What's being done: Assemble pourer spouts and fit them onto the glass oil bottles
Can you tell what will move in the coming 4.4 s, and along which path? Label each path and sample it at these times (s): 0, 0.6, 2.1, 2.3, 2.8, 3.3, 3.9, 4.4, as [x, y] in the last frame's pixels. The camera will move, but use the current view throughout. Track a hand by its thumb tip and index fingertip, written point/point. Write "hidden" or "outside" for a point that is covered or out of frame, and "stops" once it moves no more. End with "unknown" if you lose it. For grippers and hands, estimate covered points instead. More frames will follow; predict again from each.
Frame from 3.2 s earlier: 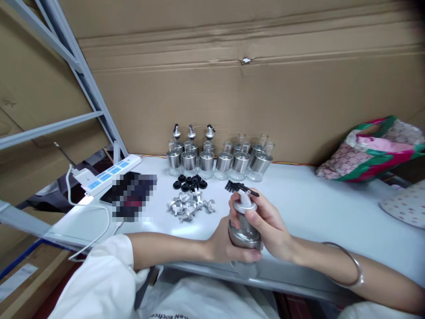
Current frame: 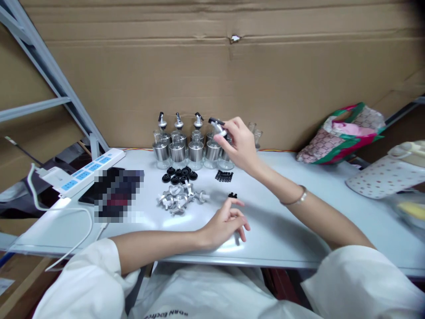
glass oil bottle with steel sleeve: [219, 149] [217, 138] stops
silver pourer spout: [218, 130] [225, 196] [228, 212] [233, 226] [242, 228] [236, 228] [239, 226] [240, 225]
black spout lever: [217, 121] [225, 187] [236, 214] [240, 218] [249, 230] [246, 229] stops
small black spout cap: [211, 121] [219, 185] hidden hidden hidden hidden hidden hidden
left hand: [248, 218]/[243, 209] [234, 199]/[232, 204] [245, 231]/[232, 224] [252, 245]/[236, 235] [261, 257]/[243, 243] [259, 258]/[237, 240] [257, 258]/[238, 244] [260, 257]/[236, 240]
right hand: [215, 136]/[217, 132] [228, 201]/[227, 200] [238, 215]/[225, 207] [242, 230]/[229, 220] [240, 239]/[238, 221] [240, 236]/[230, 216] [247, 237]/[238, 218] [250, 236]/[235, 217]

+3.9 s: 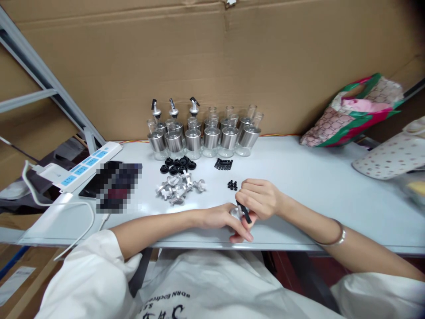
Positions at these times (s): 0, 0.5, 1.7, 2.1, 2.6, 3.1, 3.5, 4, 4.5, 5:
silver pourer spout: [237, 213] [239, 211] [235, 207] [235, 208] [235, 207] [235, 208] [236, 208] [231, 198] [239, 205] [238, 211]
black spout lever: [245, 213] [246, 212] [239, 165] [238, 170] [235, 165] stops
small black spout cap: hidden hidden [232, 201] [232, 202] [232, 201] [232, 201] [232, 202] [227, 189] [233, 177] [238, 167]
left hand: [255, 243]/[236, 230] [259, 242]/[234, 226] [257, 230]/[232, 223] [258, 230]/[235, 224] [257, 228]/[236, 224] [258, 228]/[237, 223] [257, 230]/[237, 223] [244, 220]/[227, 216] [252, 226]/[226, 224] [262, 232]/[234, 229]
right hand: [245, 223]/[237, 205] [248, 222]/[233, 204] [241, 162]/[243, 171] [244, 164]/[237, 165] [239, 169]/[235, 170] [237, 169]/[230, 170] [235, 173]/[228, 173] [235, 177]/[228, 179] [238, 195]/[248, 206] [238, 170]/[239, 170]

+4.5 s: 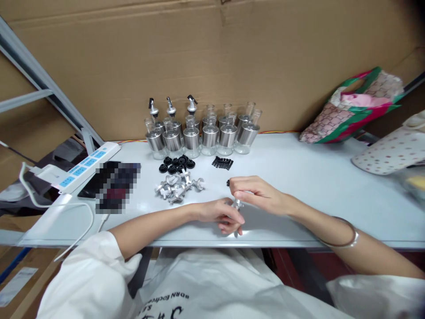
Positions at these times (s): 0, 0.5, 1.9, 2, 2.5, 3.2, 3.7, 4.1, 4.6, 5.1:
silver pourer spout: [237, 204] [236, 210] [236, 210] [236, 210] [237, 210] [230, 197] [228, 195] [226, 200] [225, 204] [220, 199]
small black spout cap: [231, 176] [236, 166] [232, 180] [231, 182] [231, 182] hidden hidden hidden hidden hidden
left hand: [251, 225]/[225, 223] [261, 230]/[233, 228] [261, 230]/[233, 228] [260, 230]/[233, 228] [260, 230]/[234, 228] [252, 213]/[228, 217] [250, 213]/[226, 211] [243, 220]/[219, 214] [216, 211]/[210, 214] [203, 200]/[206, 201]
right hand: [236, 194]/[247, 205] [236, 168]/[237, 168] [238, 186]/[226, 181] [235, 189]/[225, 180] [230, 189]/[224, 182] [236, 178]/[224, 166] [236, 187]/[221, 189] [232, 192]/[227, 193] [236, 208]/[236, 200] [225, 193]/[237, 207]

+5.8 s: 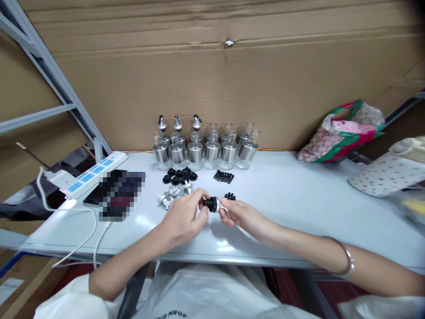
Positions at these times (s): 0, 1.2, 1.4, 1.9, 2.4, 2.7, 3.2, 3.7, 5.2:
silver pourer spout: [219, 206] [204, 211] [198, 211] [200, 207] hidden hidden hidden hidden hidden
black ribbed rubber stopper: [210, 205] [178, 172] [178, 173] [173, 176] hidden hidden hidden hidden hidden
left hand: [206, 204]/[209, 201] [179, 168]/[173, 175] [180, 169]/[173, 176] [179, 177]/[181, 173] [178, 176]/[178, 174] [173, 171]/[174, 167] [180, 220]/[177, 189] [181, 217]/[179, 190] unknown
right hand: [220, 198]/[225, 218] [208, 211]/[202, 212] [203, 211]/[198, 207] [206, 218]/[201, 214] [208, 215]/[204, 212] [209, 208]/[205, 195] [201, 214]/[197, 195] [203, 202]/[200, 194] [198, 125]/[204, 121]

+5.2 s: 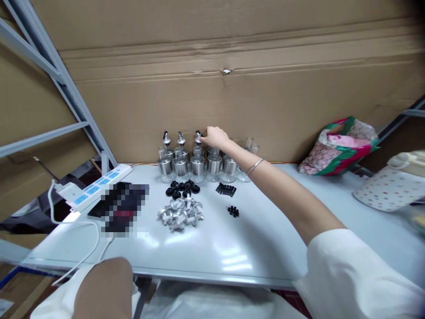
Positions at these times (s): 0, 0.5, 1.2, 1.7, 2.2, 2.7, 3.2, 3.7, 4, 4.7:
glass oil bottle with steel sleeve: [199, 155] [197, 155] [232, 149] [230, 232] [226, 231] [223, 237] [219, 250] [225, 237] [226, 239] [228, 239]
silver pourer spout with black lever: [199, 138] [197, 138] [254, 111] [227, 191] [224, 191] [219, 189] [217, 194] [220, 187] stops
right hand: [199, 140]/[205, 135] [198, 138]/[199, 137] [264, 95]/[249, 104] [228, 179]/[228, 187] [221, 199]/[224, 194] [221, 192]/[217, 192] [226, 192]/[212, 197] [214, 193]/[212, 195] [224, 189]/[215, 196] [228, 182]/[218, 190]

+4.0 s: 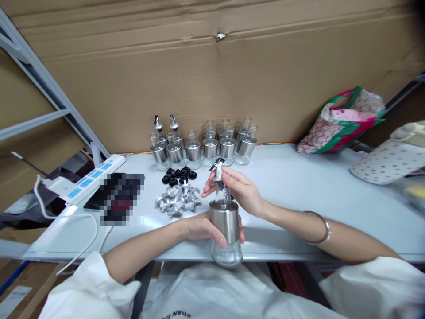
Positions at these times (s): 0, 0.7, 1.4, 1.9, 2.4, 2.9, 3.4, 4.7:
glass oil bottle with steel sleeve: [224, 223] [226, 223] [224, 223] [200, 153] [190, 146] [190, 139] stops
silver pourer spout with black lever: [218, 173] [220, 170] [225, 163] [218, 101] [194, 117] [186, 132] [188, 146] [221, 199]
left hand: [226, 249]/[241, 229] [232, 245]/[242, 229] [225, 246]/[242, 229] [234, 219]/[244, 217] [235, 225]/[242, 221] [235, 224]/[242, 221] [234, 224]/[242, 221] [237, 209]/[226, 220]
right hand: [221, 173]/[212, 181] [225, 166]/[215, 174] [230, 167]/[223, 172] [207, 115]/[210, 112] [190, 124]/[195, 120] [185, 140]/[189, 134] [191, 150]/[190, 145] [218, 198]/[217, 194]

